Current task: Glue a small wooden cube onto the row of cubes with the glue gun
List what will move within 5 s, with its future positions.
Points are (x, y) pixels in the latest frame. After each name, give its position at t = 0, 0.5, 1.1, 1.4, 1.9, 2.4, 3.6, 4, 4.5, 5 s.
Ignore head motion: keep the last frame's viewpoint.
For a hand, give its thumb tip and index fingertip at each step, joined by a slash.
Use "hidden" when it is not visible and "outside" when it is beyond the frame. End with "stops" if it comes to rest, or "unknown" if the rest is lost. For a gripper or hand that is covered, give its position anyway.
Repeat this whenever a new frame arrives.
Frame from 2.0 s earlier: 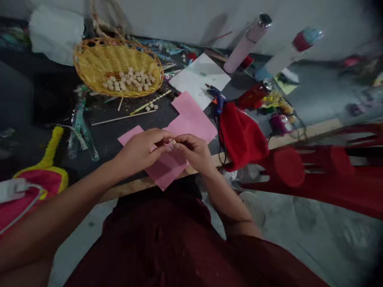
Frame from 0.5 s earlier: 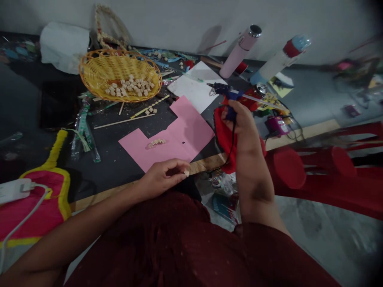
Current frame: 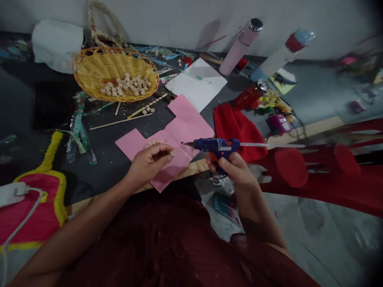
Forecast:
blue hot glue gun: (215, 147) (210, 156) (210, 156) (210, 157) (211, 156) (221, 120) (211, 101) stops
small wooden cube: (172, 153) (174, 153) (174, 153) (174, 152) (174, 152) (175, 151) (173, 155) (173, 144) (164, 142) (163, 142)
left hand: (175, 157)/(173, 151) (174, 156)/(171, 152) (175, 156)/(172, 153) (176, 156)/(171, 153) (176, 156)/(171, 152) (177, 156)/(168, 152) (177, 158)/(167, 154) (151, 152)/(160, 148) (150, 146)/(161, 142) (152, 147)/(161, 143)
right hand: (219, 159)/(210, 162) (210, 169)/(204, 173) (210, 169)/(204, 173) (210, 169)/(204, 174) (211, 168)/(206, 172) (223, 119)/(214, 130) (173, 157)/(172, 154) (173, 146)/(170, 146) (170, 144)/(166, 144) (168, 143)/(165, 143)

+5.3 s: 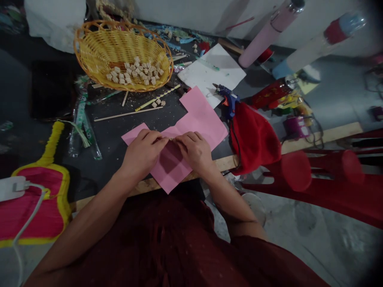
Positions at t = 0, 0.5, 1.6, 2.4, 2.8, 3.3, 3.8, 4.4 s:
left hand: (161, 145)/(171, 142) (161, 145)/(171, 142) (159, 143)/(167, 139) (157, 143)/(166, 143) (159, 143)/(167, 143) (158, 143)/(166, 142) (158, 143)/(168, 141) (157, 141)/(164, 135)
right hand: (177, 141)/(173, 141) (178, 143)/(173, 141) (177, 142)/(174, 138) (175, 136)/(171, 139) (189, 128)/(186, 130) (174, 136)/(171, 139) (186, 130)/(181, 131) (178, 138)/(170, 140)

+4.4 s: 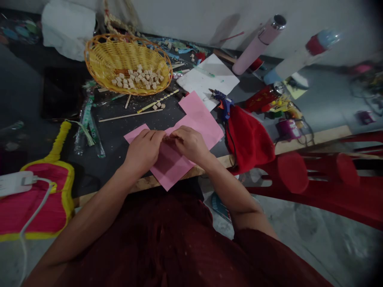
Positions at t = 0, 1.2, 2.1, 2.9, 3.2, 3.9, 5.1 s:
pink paper sheet: (178, 136) (178, 136) (178, 136) (178, 136) (177, 140) (182, 141) (185, 140)
row of glued wooden cubes: hidden (164, 141) (164, 140) (163, 141) (165, 142) (169, 147) hidden
left hand: (157, 141)/(164, 136) (149, 139)/(157, 135) (148, 171)/(155, 161) (145, 172)/(153, 163) (149, 174)/(155, 164) (154, 150)/(167, 144) (165, 149)/(179, 149)
right hand: (177, 138)/(170, 140) (226, 134)/(227, 146) (165, 145)/(159, 138) (163, 142)/(158, 135) (187, 143)/(179, 138) (191, 148)/(186, 142) (191, 157)/(192, 147)

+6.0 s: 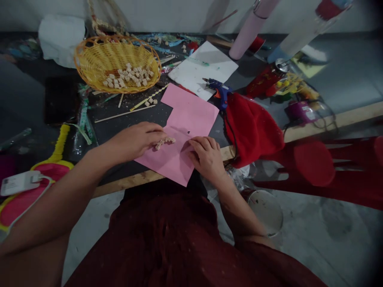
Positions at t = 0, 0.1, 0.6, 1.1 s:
left hand: (152, 140)/(167, 139) (141, 142)/(157, 140) (140, 169)/(145, 160) (143, 154)/(145, 146)

